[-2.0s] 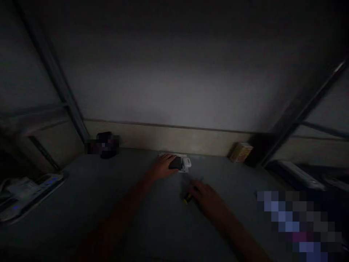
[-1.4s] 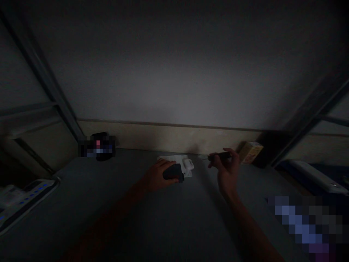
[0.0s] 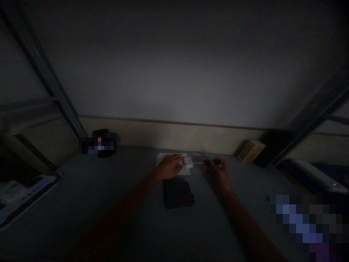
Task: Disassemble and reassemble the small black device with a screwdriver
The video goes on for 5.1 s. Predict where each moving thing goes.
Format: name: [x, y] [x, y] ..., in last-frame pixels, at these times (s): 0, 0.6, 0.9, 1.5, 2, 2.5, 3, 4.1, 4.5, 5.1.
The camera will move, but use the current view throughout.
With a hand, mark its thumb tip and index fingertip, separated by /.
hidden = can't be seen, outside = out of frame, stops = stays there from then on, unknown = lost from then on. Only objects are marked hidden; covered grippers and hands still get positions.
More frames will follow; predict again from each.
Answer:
small black rectangular device: [178, 193] [178, 193] [178, 193] [180, 197] [180, 182] stops
black and yellow screwdriver: [210, 162] [200, 162] [200, 161] [217, 163] [216, 159] [208, 157] [210, 159] [209, 159] [206, 159] [206, 158]
left hand: [181, 167]/[185, 160] [179, 166]/[180, 161] [174, 162]/[175, 165] [182, 202]/[188, 185] [180, 181]/[184, 179] [177, 175]/[179, 169] [179, 181]/[182, 174] stops
right hand: [210, 160]/[216, 159] [201, 160]/[208, 158] [200, 160]/[207, 158] [215, 160]/[220, 149] [214, 157]/[224, 144] [206, 156]/[213, 144] [206, 159]/[214, 146] [206, 159]/[214, 145] [202, 158]/[206, 147] [209, 156]/[208, 145]

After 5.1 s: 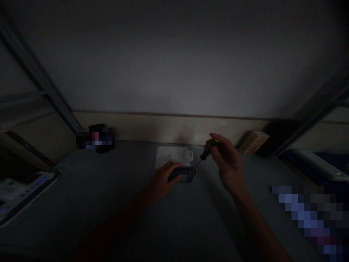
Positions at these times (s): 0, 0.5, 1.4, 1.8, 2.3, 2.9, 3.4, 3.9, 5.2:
black and yellow screwdriver: [208, 150] [209, 151] [209, 152] [212, 151] [213, 152] [213, 152] [213, 152] [213, 152] [217, 148]
left hand: [181, 175]/[183, 167] [181, 175]/[183, 168] [181, 175]/[183, 167] [182, 177]/[185, 168] [183, 177]/[186, 168] [183, 178]/[186, 169] [183, 177]/[186, 168] [183, 177]/[186, 166] [166, 156]/[167, 156]
right hand: [211, 148]/[210, 137] [215, 147]/[216, 133] [217, 149]/[214, 136] [210, 151]/[217, 136] [210, 152]/[216, 137] [209, 151]/[216, 137] [210, 151]/[216, 137] [210, 152]/[215, 137] [214, 147]/[221, 137]

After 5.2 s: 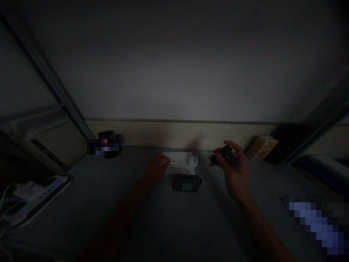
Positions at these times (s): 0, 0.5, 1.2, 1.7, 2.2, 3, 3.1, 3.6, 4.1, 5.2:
small black rectangular device: [187, 183] [187, 183] [193, 187] [193, 189] [195, 189] stops
black and yellow screwdriver: [220, 155] [202, 163] [202, 164] [202, 162] [205, 161] stops
left hand: [170, 161]/[171, 162] [183, 183]/[187, 178] [186, 184]/[190, 179] [189, 186]/[191, 185] stops
right hand: [217, 154]/[224, 143] [200, 164]/[207, 148] [199, 165]/[204, 148] [197, 163]/[203, 148] [203, 162]/[208, 146] stops

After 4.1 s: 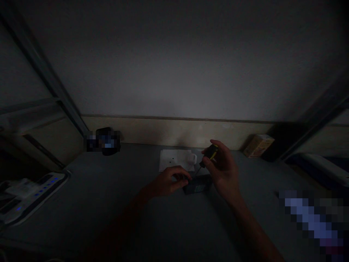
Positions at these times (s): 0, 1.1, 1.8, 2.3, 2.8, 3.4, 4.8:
black and yellow screwdriver: [207, 157] [207, 157] [206, 158] [207, 158] [207, 157] [206, 157] [216, 154]
left hand: [189, 183]/[191, 181] [189, 183]/[191, 180] [189, 183]/[191, 180] [189, 182]/[192, 180] [190, 183]/[192, 181] [189, 183]/[192, 181] [167, 159]/[169, 159]
right hand: [204, 158]/[210, 142] [203, 157]/[210, 142] [203, 158]/[209, 143] [203, 157]/[209, 143] [202, 159]/[209, 143] [203, 158]/[209, 143] [213, 151]/[223, 140]

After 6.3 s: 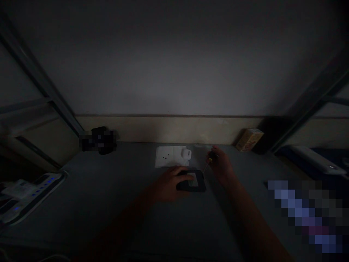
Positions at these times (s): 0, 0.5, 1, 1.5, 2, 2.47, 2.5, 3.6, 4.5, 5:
small black rectangular device: [191, 181] [188, 175] [190, 176] [191, 175] [190, 176] stops
black and yellow screwdriver: [210, 159] [215, 150] [203, 149] [201, 150] [196, 152] [194, 153] [194, 152] stops
left hand: [189, 196]/[195, 179] [184, 170]/[188, 168] [189, 181]/[189, 173] [190, 180]/[189, 174] [190, 181]/[189, 174] [190, 181]/[190, 174] [190, 181]/[190, 174] [187, 180]/[186, 172] [186, 181]/[185, 173] [185, 182]/[183, 174]
right hand: [211, 148]/[213, 147] [217, 142]/[223, 138] [201, 147]/[209, 138] [200, 147]/[208, 138] [196, 153]/[199, 138] [196, 153]/[197, 140] [196, 153]/[197, 138] [191, 151]/[192, 143] [191, 152]/[192, 140] [192, 152]/[193, 138]

